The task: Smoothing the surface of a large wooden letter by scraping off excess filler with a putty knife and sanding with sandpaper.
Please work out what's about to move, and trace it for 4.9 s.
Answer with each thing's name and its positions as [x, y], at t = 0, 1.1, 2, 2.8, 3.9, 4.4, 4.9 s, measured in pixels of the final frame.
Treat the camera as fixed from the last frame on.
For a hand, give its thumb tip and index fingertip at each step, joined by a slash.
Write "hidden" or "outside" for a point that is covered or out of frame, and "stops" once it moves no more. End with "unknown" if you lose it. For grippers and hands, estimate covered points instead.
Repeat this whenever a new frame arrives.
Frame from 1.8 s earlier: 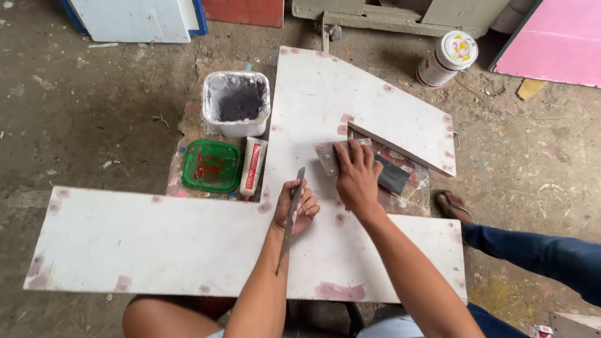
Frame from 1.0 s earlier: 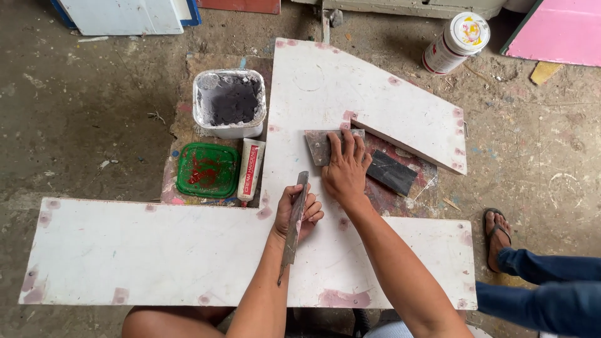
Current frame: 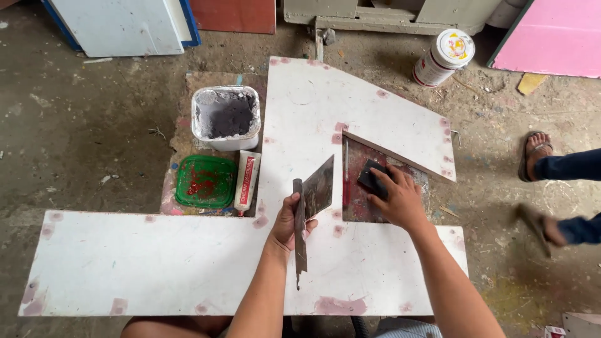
wide metal putty scraper: [318, 190] [319, 196] [317, 199] [313, 198] [308, 204] [312, 204] [314, 212]
black folded sandpaper: [375, 178] [344, 139] [333, 150] [349, 158] [438, 125] [461, 189] [323, 78]
right hand: [370, 197]/[372, 171] [343, 150]/[338, 138] [341, 168]/[333, 144] [354, 177]/[345, 160] [435, 132]/[441, 117] [466, 198]/[456, 184] [316, 88]/[316, 72]

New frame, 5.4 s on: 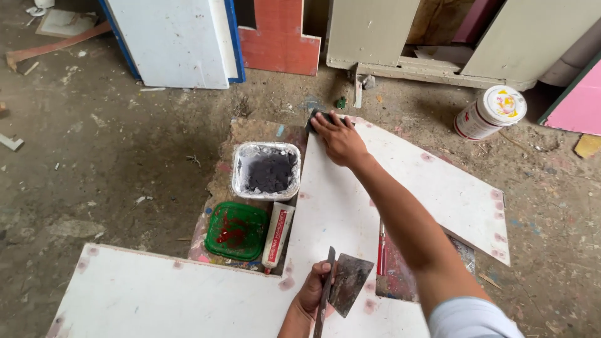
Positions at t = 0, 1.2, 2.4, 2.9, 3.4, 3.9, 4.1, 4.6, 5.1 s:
long narrow metal blade: [324, 296] outside [319, 299] [316, 298] [315, 297] [333, 305] [369, 331] [381, 310] [386, 304]
wide metal putty scraper: [347, 283] [254, 308] [338, 269] [333, 265] [330, 260] [360, 257] [413, 288] outside outside
black folded sandpaper: [323, 121] [418, 274] [426, 272] stops
left hand: [331, 264]/[343, 270] [230, 315]/[242, 323] [320, 263]/[322, 281] [318, 263]/[318, 280] [317, 262]/[316, 278] [338, 265]/[340, 280] [381, 287]/[380, 296] [356, 291]/[360, 298] [361, 296]/[370, 292]
right hand: [318, 135]/[311, 117] [419, 294]/[425, 262] [313, 155]/[313, 130] [433, 191]/[443, 166] [444, 223]/[457, 196] [526, 309]/[523, 291] outside/[444, 274] outside/[527, 317] outside

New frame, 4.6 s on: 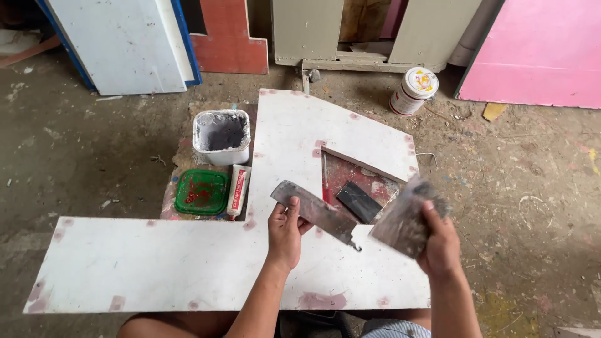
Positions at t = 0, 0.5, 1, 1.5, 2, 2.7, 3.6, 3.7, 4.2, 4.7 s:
long narrow metal blade: [316, 212] [317, 205] [331, 223] [281, 215] [276, 212] [282, 221] stops
wide metal putty scraper: [409, 219] [359, 244] [371, 233] [347, 142] [338, 132] [338, 133] [329, 144] [333, 145] [336, 152] [335, 143]
left hand: [295, 200]/[301, 209] [297, 200]/[306, 200] [327, 217]/[334, 207] [282, 186]/[285, 196] [277, 189]/[282, 198] [282, 193]/[288, 204] stops
right hand: [424, 201]/[413, 198] [365, 227]/[367, 232] [381, 214]/[367, 210] [346, 148]/[337, 138] [351, 136]/[326, 130] [346, 134]/[325, 131] [330, 144]/[319, 144] [329, 146]/[318, 146] [330, 162]/[316, 159] [332, 144]/[319, 144]

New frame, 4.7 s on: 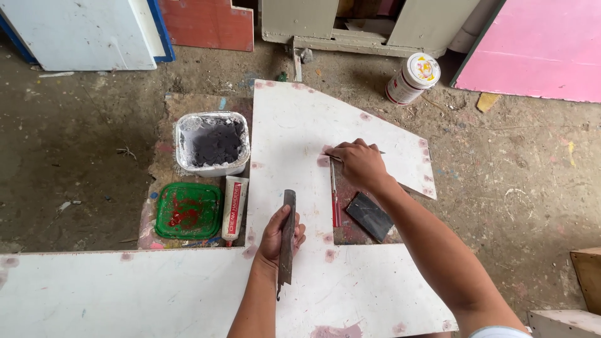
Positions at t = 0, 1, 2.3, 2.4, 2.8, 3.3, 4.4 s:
long narrow metal blade: [286, 240] [286, 240] [279, 234] [278, 232] [282, 240] [285, 239] [314, 233]
wide metal putty scraper: [349, 154] [360, 161] [348, 140] [349, 140] [360, 144] [354, 145] [377, 210]
left hand: [289, 208]/[291, 222] [289, 208]/[290, 222] [279, 206]/[286, 220] [278, 207]/[285, 217] [282, 206]/[285, 223] [287, 207]/[289, 221] [295, 205]/[303, 214]
right hand: [346, 157]/[329, 154] [362, 163]/[342, 155] [341, 153]/[323, 148] [345, 153]/[324, 148] [348, 158]/[335, 152] [356, 147]/[341, 141] [381, 205]/[368, 196]

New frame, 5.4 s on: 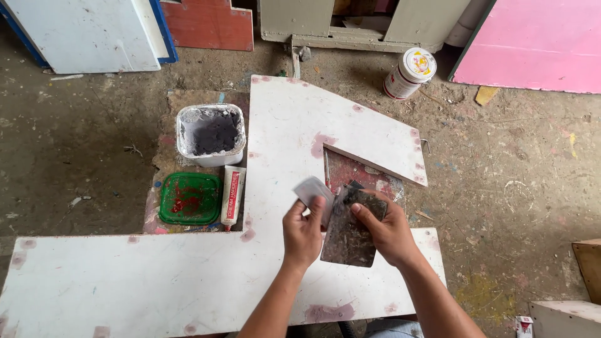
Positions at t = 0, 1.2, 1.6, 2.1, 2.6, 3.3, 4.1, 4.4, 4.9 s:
long narrow metal blade: [320, 202] [274, 208] [280, 210] stops
wide metal putty scraper: [354, 227] [356, 173] [337, 138] [338, 140] [334, 139] [337, 142] [337, 152] [348, 142] [338, 138]
left hand: [320, 201]/[323, 200] [274, 180]/[277, 191] [279, 178]/[281, 195] [281, 177]/[281, 190] stops
right hand: [353, 207]/[351, 195] [353, 169]/[352, 162] [338, 145]/[334, 138] [345, 146]/[339, 144] [341, 140]/[331, 135] [340, 149]/[328, 142] [335, 158]/[322, 150] [353, 151]/[347, 147] [342, 149]/[341, 143]

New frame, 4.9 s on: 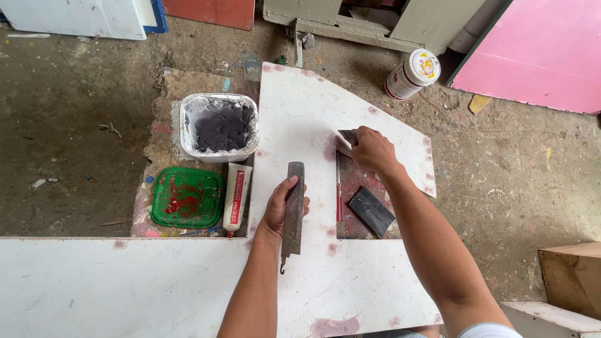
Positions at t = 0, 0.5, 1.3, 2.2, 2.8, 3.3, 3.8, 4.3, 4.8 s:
long narrow metal blade: [293, 212] [278, 202] [282, 209] [276, 210] [292, 216] [292, 214] [290, 213] [296, 210] [318, 218]
wide metal putty scraper: [353, 138] [354, 137] [356, 136] [355, 137] [347, 141] [343, 146] [345, 163] [379, 175] [385, 279]
left hand: [297, 178]/[297, 191] [280, 178]/[275, 195] [285, 180]/[280, 196] [279, 181]/[287, 188] [296, 180]/[294, 194] [295, 179]/[294, 194] [294, 178]/[294, 192] [294, 177]/[296, 192] [294, 196]/[307, 199]
right hand: [358, 151]/[355, 144] [354, 143]/[343, 132] [348, 140]/[347, 129] [339, 142]/[343, 130] [358, 148]/[346, 139] [352, 155]/[337, 145] [343, 178]/[330, 165] [384, 184]/[369, 170] [375, 244]/[377, 270]

